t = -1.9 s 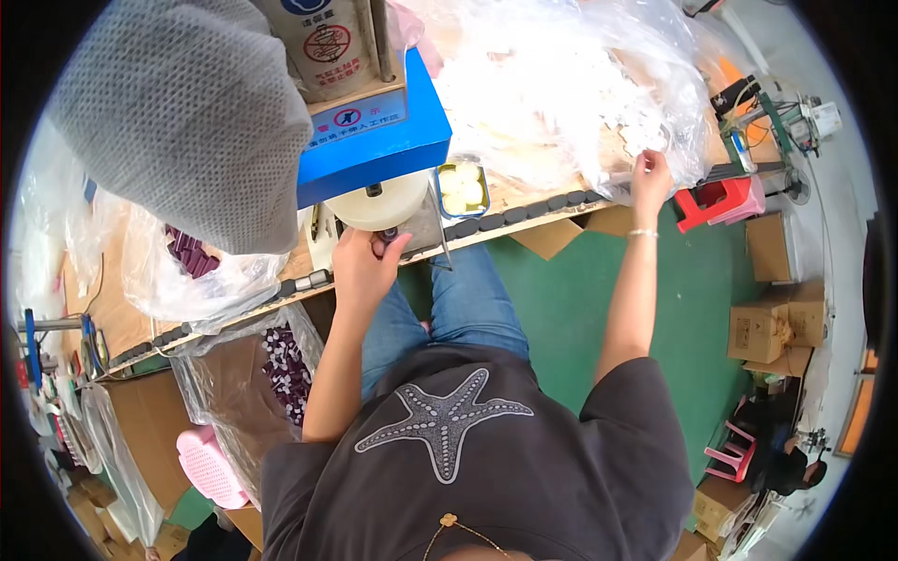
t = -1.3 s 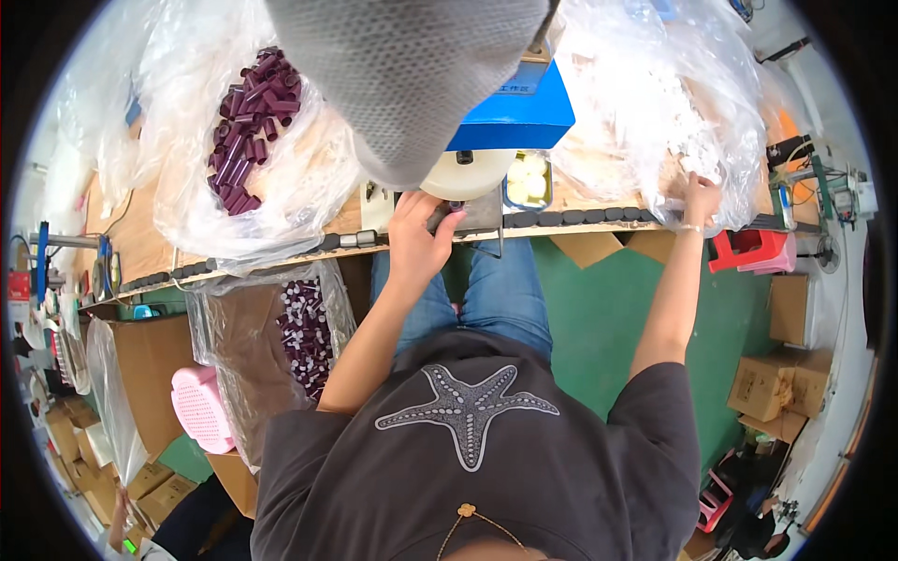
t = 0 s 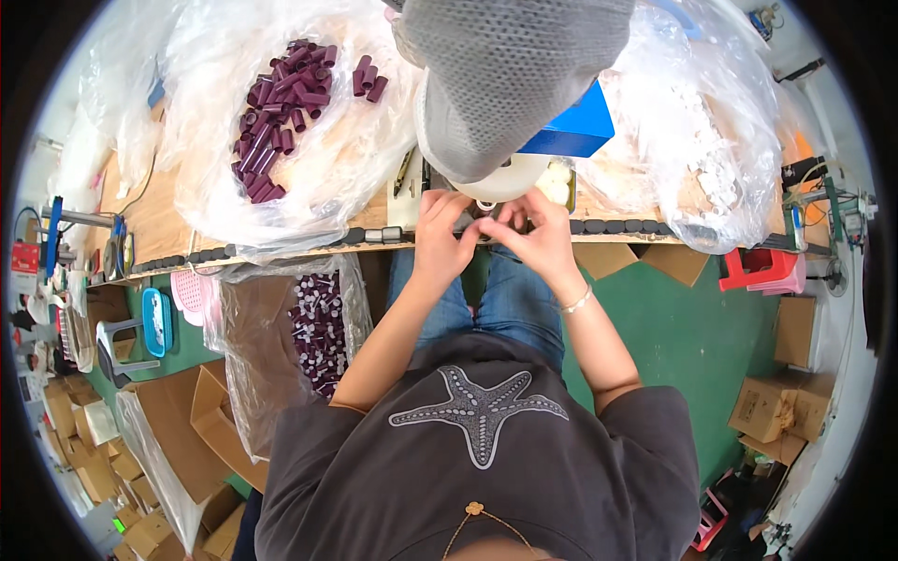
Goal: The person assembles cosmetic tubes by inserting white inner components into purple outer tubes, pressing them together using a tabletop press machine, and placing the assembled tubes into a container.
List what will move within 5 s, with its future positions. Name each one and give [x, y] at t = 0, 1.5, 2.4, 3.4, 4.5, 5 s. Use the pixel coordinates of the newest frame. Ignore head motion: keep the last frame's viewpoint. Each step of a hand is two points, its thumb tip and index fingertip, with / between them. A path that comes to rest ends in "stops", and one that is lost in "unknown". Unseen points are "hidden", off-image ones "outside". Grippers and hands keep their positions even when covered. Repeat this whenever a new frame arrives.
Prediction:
purple tube: hidden hidden [316, 155] [468, 209] [474, 211] [481, 211]
white plastic cap: hidden hidden hidden hidden [632, 191] [559, 180]
left hand: [481, 225]/[474, 199] [300, 322]/[288, 317] [324, 165]/[315, 147] [463, 216]/[479, 197] [475, 224]/[476, 204] [481, 225]/[483, 204]
right hand: [491, 221]/[496, 192] [589, 130]/[588, 125] [486, 214]/[490, 205] [576, 237]/[577, 222] [615, 178]/[616, 175] [561, 189]/[558, 185]

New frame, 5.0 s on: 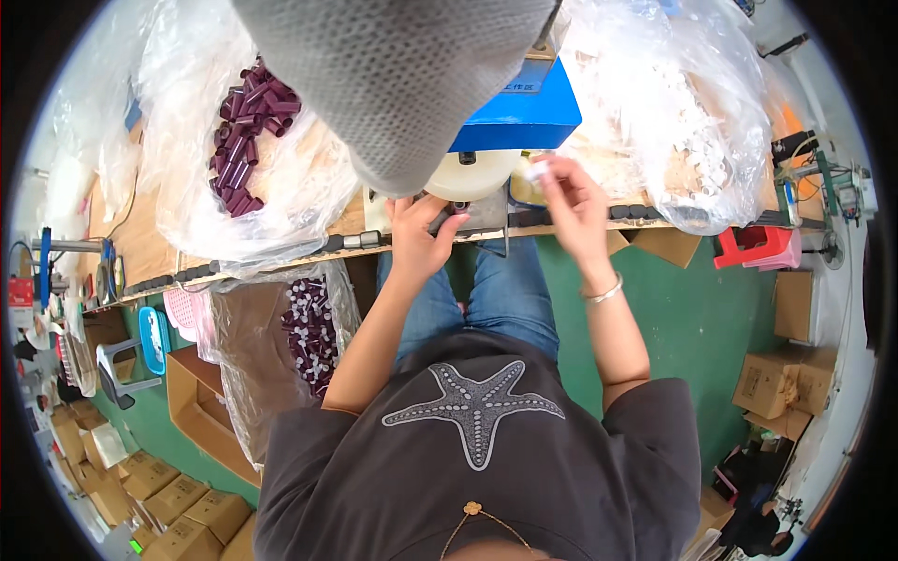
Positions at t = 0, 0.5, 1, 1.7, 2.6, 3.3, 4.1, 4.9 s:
purple tube: [459, 208] [457, 211] [456, 210] [459, 209] [434, 262] hidden hidden hidden
purple tube: hidden hidden hidden hidden hidden [254, 206] [254, 195] [343, 212]
white plastic cap: [537, 170] [462, 204] [458, 203] [460, 200] [456, 244] hidden hidden hidden
white inner component: hidden hidden hidden hidden [477, 241] [475, 203] [452, 203] hidden
left hand: [461, 221]/[460, 200] [455, 221]/[455, 201] [459, 224]/[453, 197] [464, 220]/[449, 191] [446, 272]/[441, 246] [248, 225]/[242, 219] [259, 197]/[250, 180] [342, 213]/[332, 188]
right hand: [540, 179]/[537, 174] [464, 210]/[473, 208] [476, 229]/[477, 209] [571, 136]/[572, 125] [464, 250]/[481, 242] [467, 207]/[470, 198] [447, 215]/[449, 205] [450, 214]/[445, 202]

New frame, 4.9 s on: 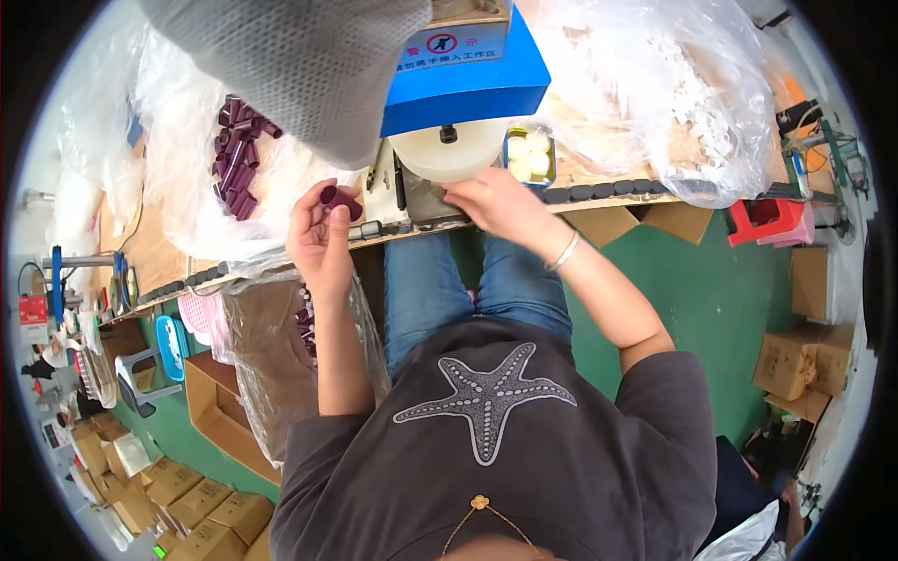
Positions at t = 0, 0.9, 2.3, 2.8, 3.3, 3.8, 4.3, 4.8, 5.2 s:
purple tube: [341, 202] [354, 204] [350, 224] [422, 197] [437, 189] [456, 192] stops
white plastic cap: hidden hidden hidden [542, 159] [584, 170] [528, 175] [487, 177] [458, 186] [459, 203]
left hand: [341, 203]/[329, 179] [352, 206]/[342, 181] [352, 225]/[342, 201] [432, 207]/[419, 180] [446, 200]/[438, 178] [470, 199]/[457, 177] [474, 191]/[457, 178] [465, 208]/[440, 177] [448, 218]/[419, 184]
right hand: [451, 198]/[444, 186] [455, 197]/[448, 184] [675, 139]/[680, 134] [552, 165]/[551, 163] [591, 175]/[585, 170] [539, 181]/[536, 173] [483, 176]/[490, 146] [478, 202]/[485, 169] [557, 91]/[562, 84]

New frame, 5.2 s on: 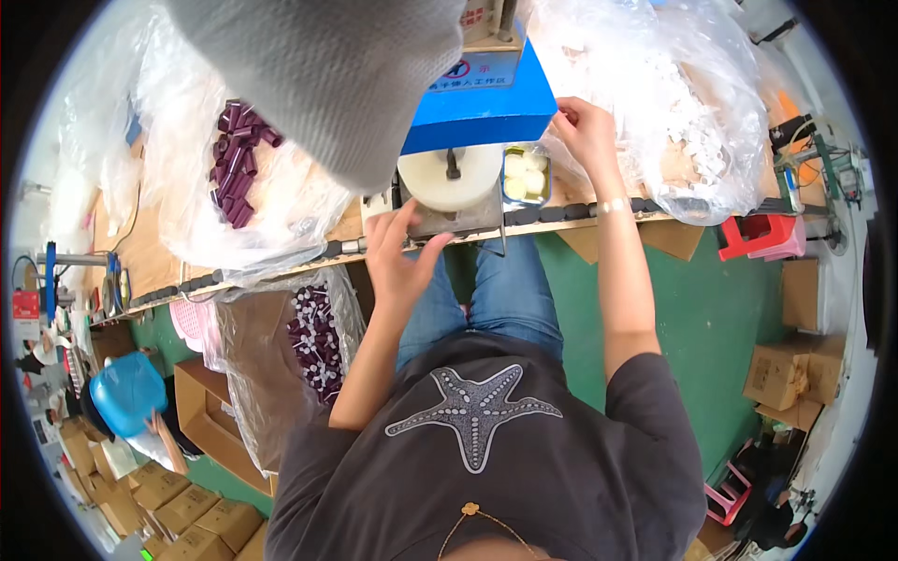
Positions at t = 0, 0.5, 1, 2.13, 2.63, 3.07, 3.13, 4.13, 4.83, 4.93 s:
purple tube: [451, 211] [447, 212] [435, 282] hidden hidden hidden hidden hidden hidden hidden
purple tube: hidden hidden hidden [362, 218] [390, 232] [438, 215] [447, 214] [446, 211] [455, 206] [457, 205]
white plastic cap: [454, 221] [455, 243] [455, 265] hidden hidden hidden hidden hidden hidden hidden
white inner component: hidden hidden [477, 225] [458, 205] [455, 210] hidden hidden hidden hidden hidden
left hand: [443, 236]/[415, 201] [459, 217]/[456, 209] [436, 290]/[431, 272] [370, 233]/[357, 206] [395, 237]/[383, 213] [450, 218]/[444, 208] [454, 217]/[447, 205] [455, 222]/[450, 200] [454, 216]/[448, 198] [460, 216]/[451, 200]
right hand: [552, 110]/[557, 103] [557, 97]/[562, 93] [478, 228]/[481, 213] [456, 215]/[453, 204] [460, 221]/[464, 203] [565, 193]/[565, 180] [574, 169]/[576, 159] [676, 138]/[676, 136] [542, 180]/[545, 178] [542, 184]/[546, 184]

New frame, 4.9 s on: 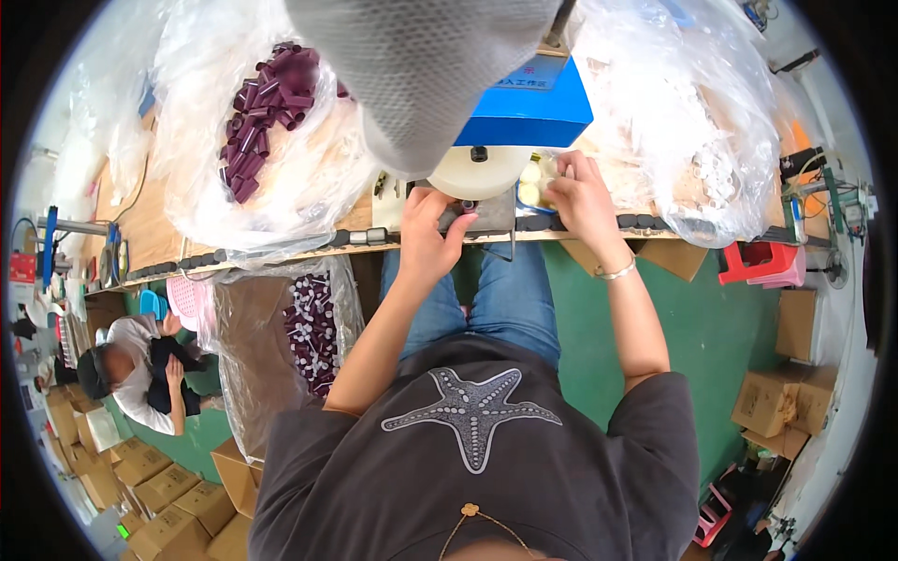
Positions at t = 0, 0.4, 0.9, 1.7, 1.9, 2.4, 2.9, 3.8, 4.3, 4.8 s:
purple tube: [469, 206] [463, 210] [464, 212] [458, 224] [448, 231] hidden hidden hidden hidden hidden
purple tube: hidden hidden hidden [243, 194] [243, 194] [243, 194] [249, 186] [440, 208] [465, 210] [467, 209]
white plastic cap: [549, 175] [474, 205] [468, 204] [458, 202] [450, 206] hidden hidden hidden hidden hidden
white inner component: hidden hidden hidden hidden hidden [564, 190] [467, 211] [464, 211] hidden hidden
left hand: [470, 217]/[463, 200] [466, 219]/[462, 197] [454, 233]/[432, 198] [466, 228]/[467, 218] [456, 236]/[458, 226] [298, 308]/[284, 308] [252, 194]/[245, 183] [452, 224]/[440, 196] [447, 220]/[452, 188] [468, 219]/[463, 197]
right hand: [553, 193]/[557, 193] [484, 198]/[489, 179] [508, 231]/[519, 186] [547, 122]/[551, 117] [555, 120]/[563, 116] [564, 191]/[567, 178] [469, 215]/[471, 208] [509, 232]/[511, 206] [698, 188]/[700, 180] [706, 169]/[707, 166]

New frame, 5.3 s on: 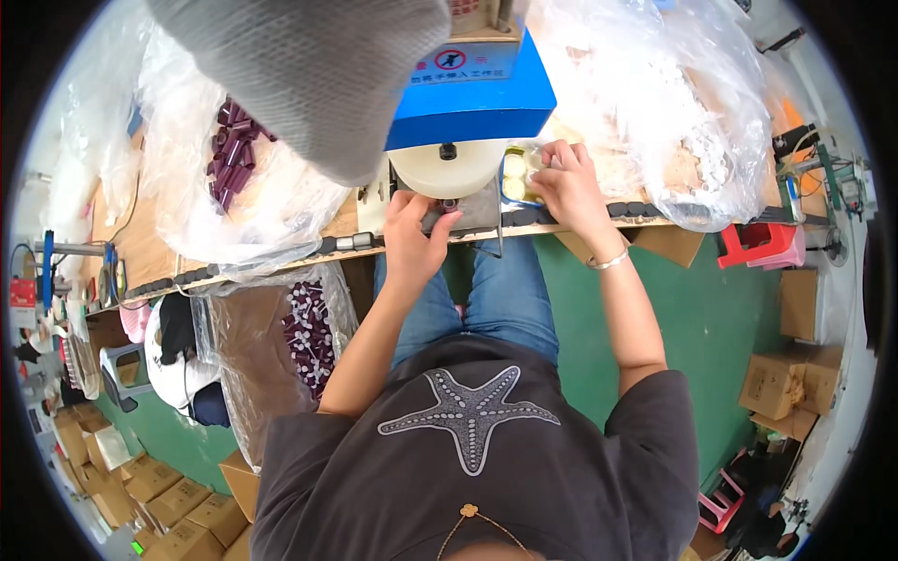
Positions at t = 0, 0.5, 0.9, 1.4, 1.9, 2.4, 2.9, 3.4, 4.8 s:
purple tube: [449, 205] [448, 206] [446, 209] [452, 218] [460, 228] [468, 235] [285, 333] hidden hidden
purple tube: hidden hidden hidden hidden hidden hidden hidden [231, 168] [448, 207]
white plastic cap: [533, 165] [462, 200] [450, 202] [467, 207] [484, 213] [488, 224] hidden hidden hidden
left hand: [454, 215]/[444, 198] [453, 216]/[444, 196] [453, 220]/[441, 194] [457, 229]/[435, 199] [470, 238]/[467, 213] [466, 251]/[464, 222] [291, 337]/[283, 328] [241, 172]/[234, 171] [459, 214]/[450, 194]
right hand: [540, 187]/[540, 184] [460, 195]/[462, 172] [452, 214]/[456, 185] [529, 228]/[532, 205] [508, 229]/[508, 200] [491, 233]/[484, 219] [532, 110]/[533, 103] [532, 111]/[529, 101] [491, 216]/[498, 186]

